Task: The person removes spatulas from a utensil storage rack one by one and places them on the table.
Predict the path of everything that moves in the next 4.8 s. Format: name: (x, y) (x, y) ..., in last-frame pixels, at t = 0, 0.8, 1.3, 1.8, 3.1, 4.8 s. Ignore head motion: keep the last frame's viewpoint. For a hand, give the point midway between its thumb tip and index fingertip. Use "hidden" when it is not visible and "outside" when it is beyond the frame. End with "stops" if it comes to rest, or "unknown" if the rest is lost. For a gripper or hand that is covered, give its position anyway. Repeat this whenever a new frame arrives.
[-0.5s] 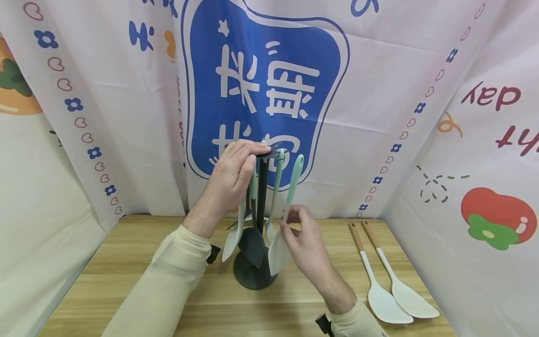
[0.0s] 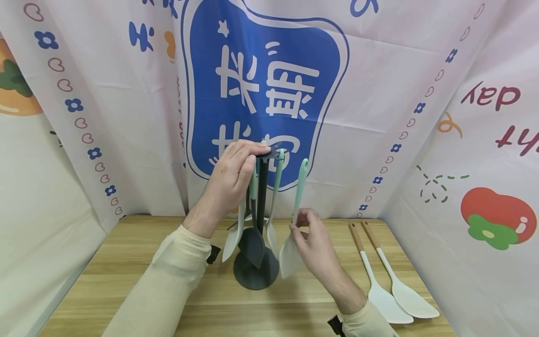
white spatula with mint handle: (295, 220) (311, 227) (316, 233) (322, 241) (340, 256) (344, 267)
right hand: (285, 221) (301, 228) (307, 232) (313, 237) (330, 250) (335, 258)

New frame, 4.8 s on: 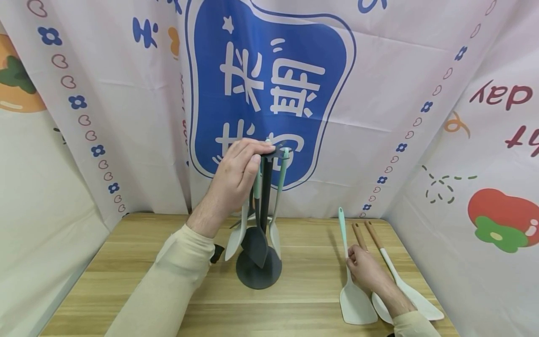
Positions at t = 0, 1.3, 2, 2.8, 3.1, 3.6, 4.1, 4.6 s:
white spatula with mint handle: (348, 268) (348, 271) (348, 271) (349, 289) stops
right hand: (338, 258) (337, 262) (335, 254) (313, 237) (304, 231) (293, 223) (280, 216) (270, 208)

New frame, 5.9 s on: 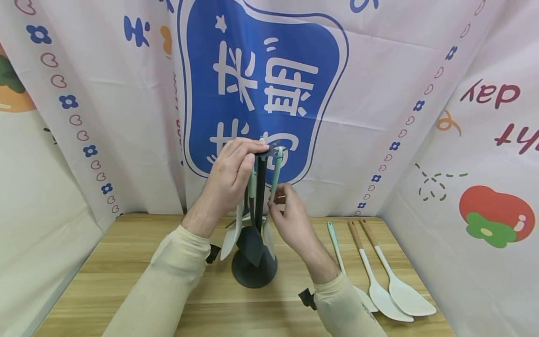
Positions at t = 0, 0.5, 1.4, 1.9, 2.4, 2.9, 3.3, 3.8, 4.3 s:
white spatula with mint handle: (271, 204) (275, 203) (283, 205) (287, 210) (294, 219) (300, 226) (304, 234) (309, 242) (313, 250)
right hand: (264, 197) (269, 195) (275, 199) (279, 202) (286, 208) (291, 214) (295, 220) (300, 226) (303, 232)

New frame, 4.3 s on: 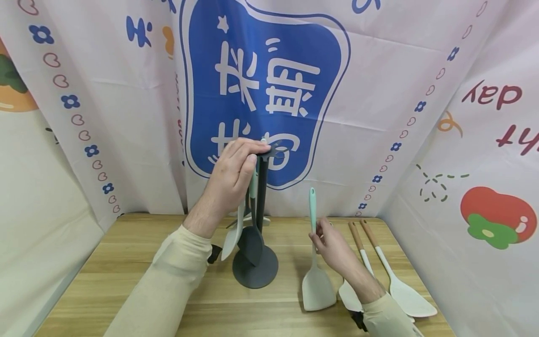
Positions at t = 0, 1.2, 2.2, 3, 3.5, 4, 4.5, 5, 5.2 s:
white spatula with mint handle: (314, 250) (319, 255) (322, 260) (321, 265) (320, 267) (320, 268) (325, 261) stops
right hand: (304, 233) (311, 238) (314, 242) (315, 244) (314, 247) (313, 250) (305, 236) (290, 229) (283, 227)

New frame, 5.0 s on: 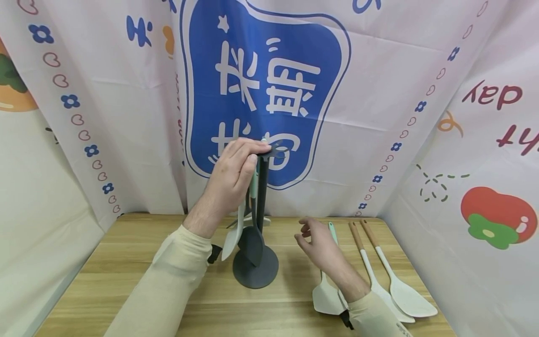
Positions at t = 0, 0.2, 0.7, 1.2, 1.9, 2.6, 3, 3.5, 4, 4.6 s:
dark gray spatula with mint handle: (253, 213) (253, 213) (253, 213) (253, 213) (254, 214) (253, 213) (253, 214) (248, 217) (260, 213) (280, 216)
right hand: (291, 229) (283, 227) (266, 225) (258, 232) (252, 239) (253, 240) (252, 241) (250, 242) (259, 240) (277, 241)

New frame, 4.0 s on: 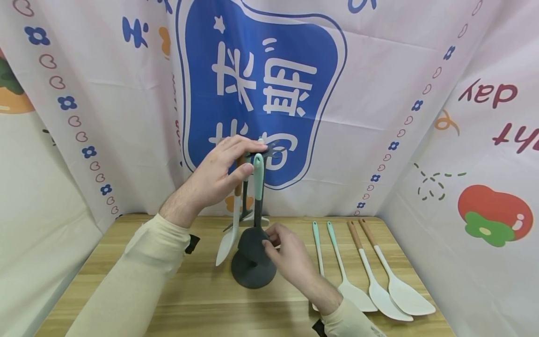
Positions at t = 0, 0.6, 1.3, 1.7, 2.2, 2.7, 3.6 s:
dark gray spatula with mint handle: (258, 213) (278, 216) (295, 219) (296, 221) (297, 229) (295, 245) (297, 256)
right hand: (257, 240) (275, 241) (291, 245) (293, 249) (294, 257) (298, 263) (301, 268)

